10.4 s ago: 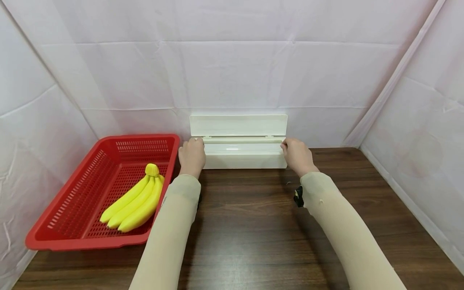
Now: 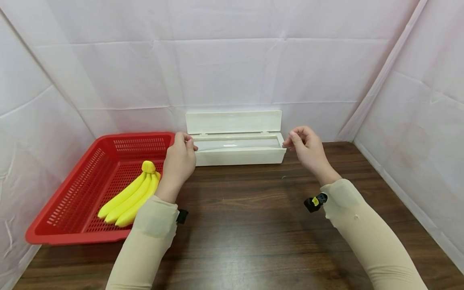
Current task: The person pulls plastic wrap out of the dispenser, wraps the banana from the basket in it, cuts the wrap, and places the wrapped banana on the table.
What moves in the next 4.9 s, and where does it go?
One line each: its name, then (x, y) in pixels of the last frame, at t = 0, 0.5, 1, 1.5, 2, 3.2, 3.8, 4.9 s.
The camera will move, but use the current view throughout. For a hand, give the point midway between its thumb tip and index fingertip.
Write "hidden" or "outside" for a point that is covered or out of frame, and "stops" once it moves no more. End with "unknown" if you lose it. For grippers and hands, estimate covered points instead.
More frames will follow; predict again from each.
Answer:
clear plastic wrap: (238, 146) (239, 149) (239, 152) (238, 156) (238, 158) (238, 164) (238, 168) (238, 172)
left hand: (196, 140) (197, 148) (197, 152) (197, 157) (197, 160) (199, 172) (200, 178) (199, 183)
right hand: (290, 135) (290, 139) (289, 143) (289, 149) (288, 153) (287, 163) (286, 168) (287, 176)

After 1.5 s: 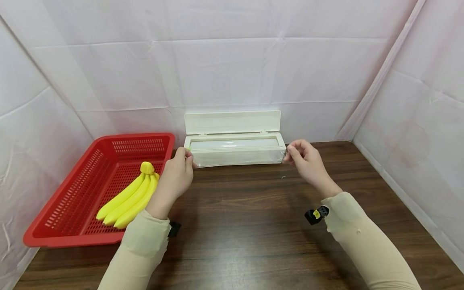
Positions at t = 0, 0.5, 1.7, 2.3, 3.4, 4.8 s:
clear plastic wrap: (237, 156) (237, 159) (238, 164) (237, 168) (237, 172) (237, 177)
left hand: (197, 158) (196, 161) (198, 173) (199, 179) (198, 184) (202, 198)
right hand: (289, 149) (288, 153) (287, 163) (286, 168) (286, 176) (284, 189)

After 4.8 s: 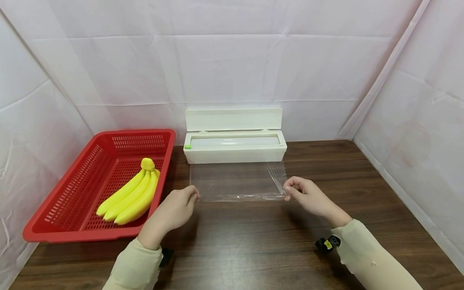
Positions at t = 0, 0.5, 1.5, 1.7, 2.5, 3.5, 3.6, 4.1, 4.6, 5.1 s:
clear plastic wrap: (238, 175) (238, 177) (238, 181) (238, 181) (238, 184) (238, 186) (238, 186) (238, 188) stops
left hand: (202, 196) (203, 200) (205, 208) (204, 209) (204, 212) (205, 217) (205, 218) (205, 220) (204, 222) (203, 224)
right hand: (284, 187) (283, 192) (280, 198) (280, 199) (280, 203) (280, 209) (280, 209) (280, 211) (279, 213) (279, 216)

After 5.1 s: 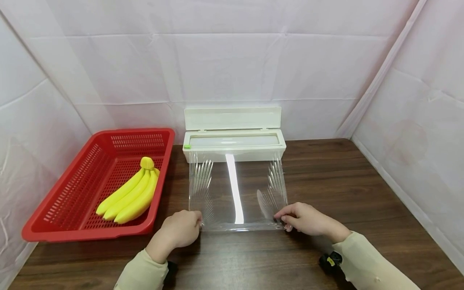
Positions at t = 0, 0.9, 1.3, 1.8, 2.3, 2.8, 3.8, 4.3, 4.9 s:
left hand: (202, 223) (203, 229) (202, 232) (202, 233) (202, 234) (202, 234) (199, 234) stops
right hand: (278, 215) (277, 221) (282, 224) (283, 224) (283, 228) (285, 224) stops

